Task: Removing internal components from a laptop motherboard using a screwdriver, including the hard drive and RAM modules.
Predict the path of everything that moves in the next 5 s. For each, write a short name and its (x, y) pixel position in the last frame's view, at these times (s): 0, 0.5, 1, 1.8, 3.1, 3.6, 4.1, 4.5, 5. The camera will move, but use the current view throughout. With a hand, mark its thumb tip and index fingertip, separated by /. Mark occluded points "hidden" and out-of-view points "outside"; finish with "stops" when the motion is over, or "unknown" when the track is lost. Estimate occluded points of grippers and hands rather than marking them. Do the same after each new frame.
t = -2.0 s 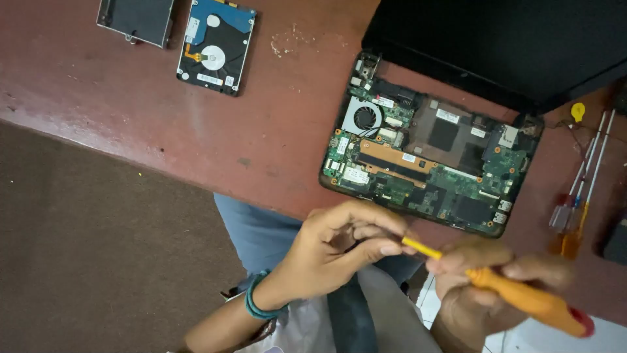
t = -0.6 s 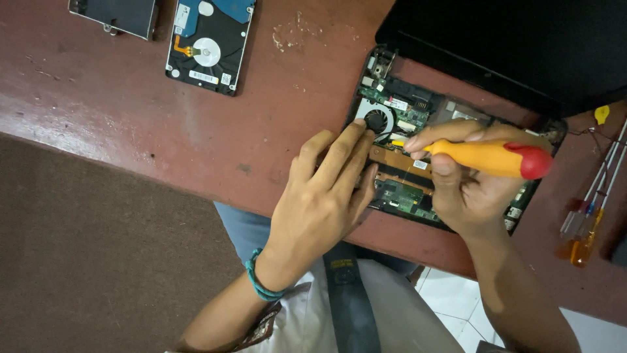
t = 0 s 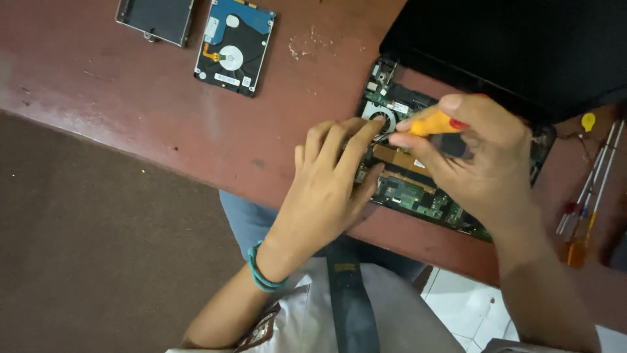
orange screwdriver with red cap: (431, 124) (456, 139) (474, 134) (463, 141) (438, 127) (441, 133) (450, 134) (447, 137) (476, 128)
left hand: (379, 166)/(380, 120) (421, 153)/(422, 130) (394, 133)/(416, 132) (379, 141)/(410, 137) (396, 127)/(414, 128) (376, 137)/(419, 124) (381, 132)/(401, 121) (314, 62)/(319, 48) (319, 10)/outside
right hand: (397, 145)/(435, 105) (485, 169)/(466, 121) (468, 178)/(484, 124) (475, 154)/(449, 115) (425, 165)/(424, 97) (428, 152)/(420, 120) (430, 159)/(420, 114) (402, 168)/(435, 113) (429, 168)/(447, 123)

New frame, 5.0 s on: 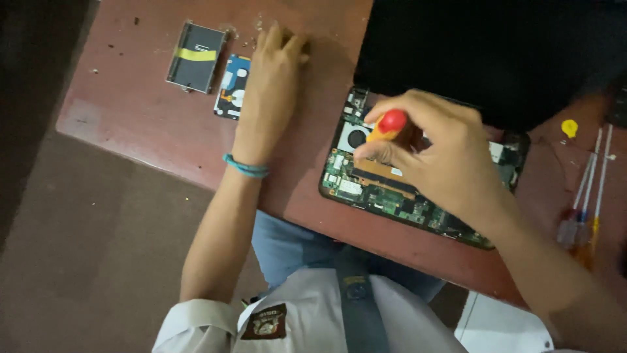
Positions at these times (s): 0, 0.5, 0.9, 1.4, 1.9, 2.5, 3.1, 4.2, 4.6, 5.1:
orange screwdriver with red cap: (388, 126) (512, 147) (461, 207) (454, 220) (445, 214) (452, 207) (438, 199) (488, 127) (404, 80) (392, 101)
left hand: (299, 57)/(306, 45) (293, 151)/(296, 153) (336, 194)/(342, 190) (334, 195)/(341, 193) (341, 201)/(343, 194) (340, 207)/(340, 199) (337, 208)/(334, 178) (372, 167)/(353, 128) (363, 166)/(356, 130) (360, 168)/(358, 133)
right hand: (354, 158)/(370, 125) (478, 153)/(521, 126) (441, 214)/(441, 203) (455, 238)/(434, 201) (446, 227)/(419, 193) (438, 230)/(431, 204) (425, 212)/(426, 189) (495, 137)/(498, 118) (386, 84)/(405, 71) (372, 116)/(388, 92)

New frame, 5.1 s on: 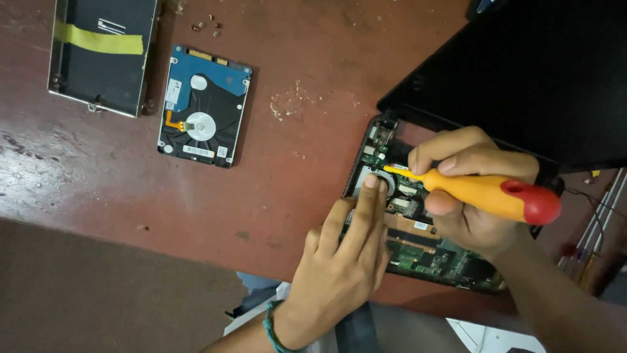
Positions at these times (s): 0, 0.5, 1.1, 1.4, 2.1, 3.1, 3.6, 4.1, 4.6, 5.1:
orange screwdriver with red cap: (470, 190) (452, 199) (437, 194) (440, 206) (445, 246) (475, 273) (504, 259) (471, 261) (484, 254) (478, 254)
left hand: (384, 231)/(385, 185) (383, 236)/(386, 190) (386, 240)/(384, 197) (380, 244)/(384, 206) (393, 217)/(397, 186) (354, 183)/(387, 184) (381, 192)/(438, 171) (406, 213)/(430, 187) (388, 195)/(418, 187) (372, 186)/(411, 185)
right hand: (436, 209)/(458, 167) (409, 217)/(426, 179) (390, 208)/(421, 175) (378, 208)/(474, 195) (440, 261)/(435, 235) (473, 266)/(471, 265) (426, 279)/(482, 257) (424, 264)/(496, 263) (410, 277)/(515, 246) (446, 264)/(473, 212)

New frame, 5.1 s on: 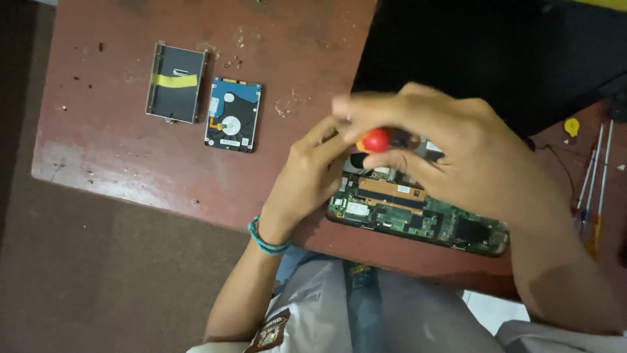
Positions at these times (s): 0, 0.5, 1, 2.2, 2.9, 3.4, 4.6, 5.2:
orange screwdriver with red cap: (372, 142) (339, 133) (347, 139) (379, 129) (362, 132) (360, 138) (408, 177) (395, 176)
left hand: (342, 146)/(363, 136) (329, 150)/(347, 147) (347, 148)/(348, 114) (350, 152)/(351, 116) (337, 158)/(350, 134) (342, 161)/(348, 139) (343, 146)/(348, 139) (348, 144)/(352, 139)
right hand: (369, 165)/(344, 103) (348, 147)/(327, 115) (359, 153)/(328, 101) (338, 142)/(382, 130) (348, 176)/(343, 129) (342, 156)/(363, 141) (392, 188)/(388, 161) (387, 188)/(384, 166)

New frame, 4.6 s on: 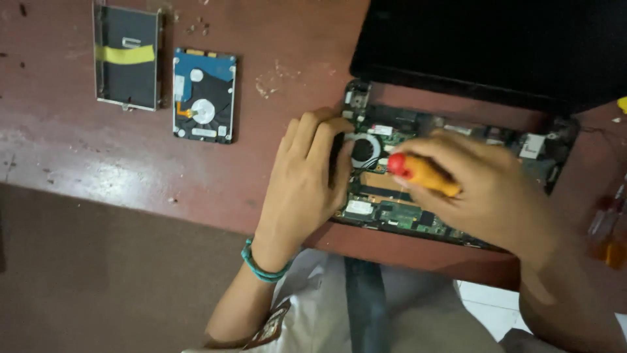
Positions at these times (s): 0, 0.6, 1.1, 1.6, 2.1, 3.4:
orange screwdriver with red cap: (426, 175) (410, 169) (421, 167) (444, 147) (446, 141) (585, 214)
left hand: (346, 142)/(351, 132) (352, 140)/(357, 132) (362, 160)/(368, 143) (383, 192)/(379, 184) (379, 192)/(384, 187) (345, 213)/(348, 190)
right hand: (405, 185)/(401, 155) (399, 184)/(395, 158) (418, 176)/(396, 153) (428, 161)/(423, 132) (424, 158)/(428, 129) (565, 220)/(606, 195)

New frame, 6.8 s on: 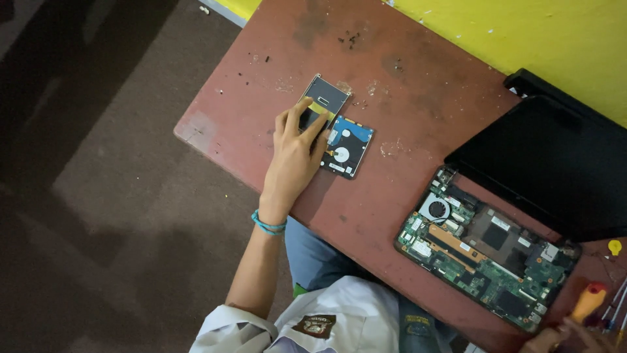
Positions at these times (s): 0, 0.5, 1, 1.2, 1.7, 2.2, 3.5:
left hand: (328, 132)/(327, 115) (328, 132)/(326, 113) (327, 128)/(312, 100) (327, 126)/(304, 94) (332, 124)/(308, 102) (326, 128)/(313, 106) (327, 135)/(296, 106)

